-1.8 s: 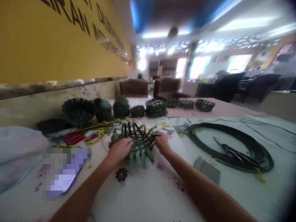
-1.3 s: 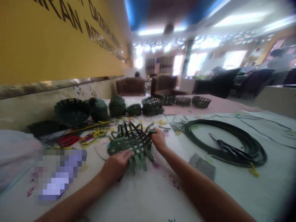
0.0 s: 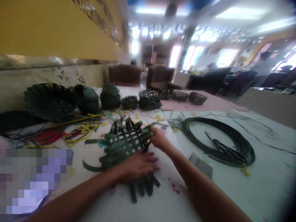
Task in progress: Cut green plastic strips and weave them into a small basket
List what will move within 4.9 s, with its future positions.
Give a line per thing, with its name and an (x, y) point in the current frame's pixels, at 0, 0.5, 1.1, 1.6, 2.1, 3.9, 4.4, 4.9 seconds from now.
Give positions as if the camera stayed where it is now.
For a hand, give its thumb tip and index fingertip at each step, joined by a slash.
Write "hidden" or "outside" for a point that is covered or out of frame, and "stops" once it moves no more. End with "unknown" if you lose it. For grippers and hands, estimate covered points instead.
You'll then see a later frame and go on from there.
partly woven green plastic basket with loose strip ends: (127, 146) (127, 145) (131, 146) (134, 146) (135, 145) (128, 175) (136, 168) (135, 164)
left hand: (153, 169)/(163, 167) (149, 167)/(157, 169) (134, 150)/(134, 139) (132, 151)/(131, 138) (128, 144)/(131, 130) (122, 175)/(123, 175) (136, 194)/(132, 187) (139, 200)/(142, 194)
right hand: (149, 135)/(147, 134) (161, 135)/(161, 124) (132, 141)/(126, 141) (145, 141)/(140, 133) (143, 145)/(146, 132) (140, 181)/(132, 180) (133, 155)/(128, 157) (140, 144)/(130, 136)

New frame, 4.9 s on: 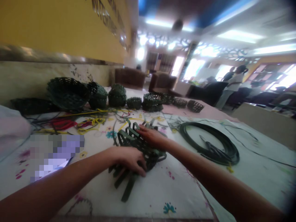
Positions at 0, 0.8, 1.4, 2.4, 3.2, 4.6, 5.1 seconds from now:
partly woven green plastic basket with loose strip ends: (140, 152) (140, 148) (140, 147) (139, 149) (140, 148) (149, 144) (146, 143)
left hand: (144, 176)/(145, 174) (137, 181)/(144, 168) (138, 181)/(148, 163) (132, 186)/(142, 164) (130, 179)/(136, 165) (149, 150)/(148, 136) (146, 150)/(143, 128)
right hand: (145, 137)/(136, 130) (145, 138)/(142, 127) stops

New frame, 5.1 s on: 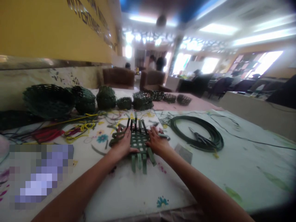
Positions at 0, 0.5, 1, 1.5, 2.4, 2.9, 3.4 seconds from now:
partly woven green plastic basket with loose strip ends: (138, 142) (138, 144) (137, 144) (137, 145) (135, 135) (138, 133) (133, 132)
left hand: (138, 149)/(134, 128) (133, 145)/(130, 132) (130, 145)/(127, 130) (129, 143)/(127, 129) (117, 133)/(118, 135) (123, 138)/(122, 130) (119, 137)/(118, 132)
right hand: (147, 141)/(149, 130) (147, 142)/(150, 130) (148, 143)/(151, 131) (148, 142)/(150, 131) (147, 146)/(147, 151) (154, 137)/(151, 139) (147, 128)/(147, 132)

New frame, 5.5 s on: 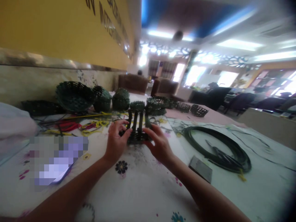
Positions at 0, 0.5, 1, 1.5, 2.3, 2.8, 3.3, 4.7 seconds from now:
partly woven green plastic basket with loose strip ends: (137, 130) (139, 131) (135, 133) (134, 134) (140, 136) (140, 136) (139, 137) (120, 115)
left hand: (130, 129)/(129, 125) (139, 135)/(138, 131) (140, 136)/(137, 128) (140, 136)/(137, 134) (142, 138)/(137, 138) (141, 138)/(136, 138) (141, 142)/(139, 143) (118, 117)/(116, 120)
right hand: (145, 139)/(142, 130) (145, 137)/(142, 132) (143, 140)/(140, 136) (142, 142)/(140, 135) (148, 135)/(152, 136) (148, 135)/(151, 136) (145, 137)/(148, 139) (147, 129)/(145, 127)

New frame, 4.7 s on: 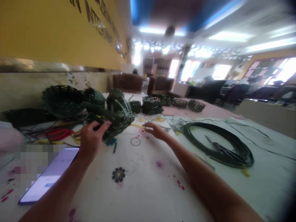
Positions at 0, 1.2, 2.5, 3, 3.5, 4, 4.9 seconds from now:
partly woven green plastic basket with loose strip ends: (112, 119) (129, 138) (129, 143) (129, 143) (136, 143) stops
left hand: (109, 122)/(109, 125) (126, 135)/(125, 140) (124, 135)/(120, 141) (124, 134)/(122, 138) (139, 128)/(143, 129) (138, 131)/(144, 130) (139, 131)/(145, 131)
right hand: (144, 130)/(142, 129) (149, 137)/(147, 140) (145, 136)/(147, 142) (143, 135)/(144, 143) (150, 129)/(150, 137) (148, 130)/(149, 139) (149, 132)/(151, 141)

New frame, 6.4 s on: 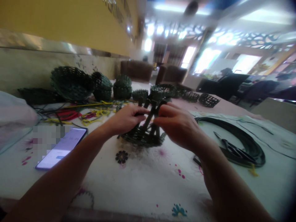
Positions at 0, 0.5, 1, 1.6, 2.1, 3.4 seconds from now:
left hand: (147, 117)/(156, 115) (146, 117)/(155, 115) (147, 117)/(155, 115) (146, 117)/(155, 115) (146, 117)/(155, 115) (146, 116)/(148, 115)

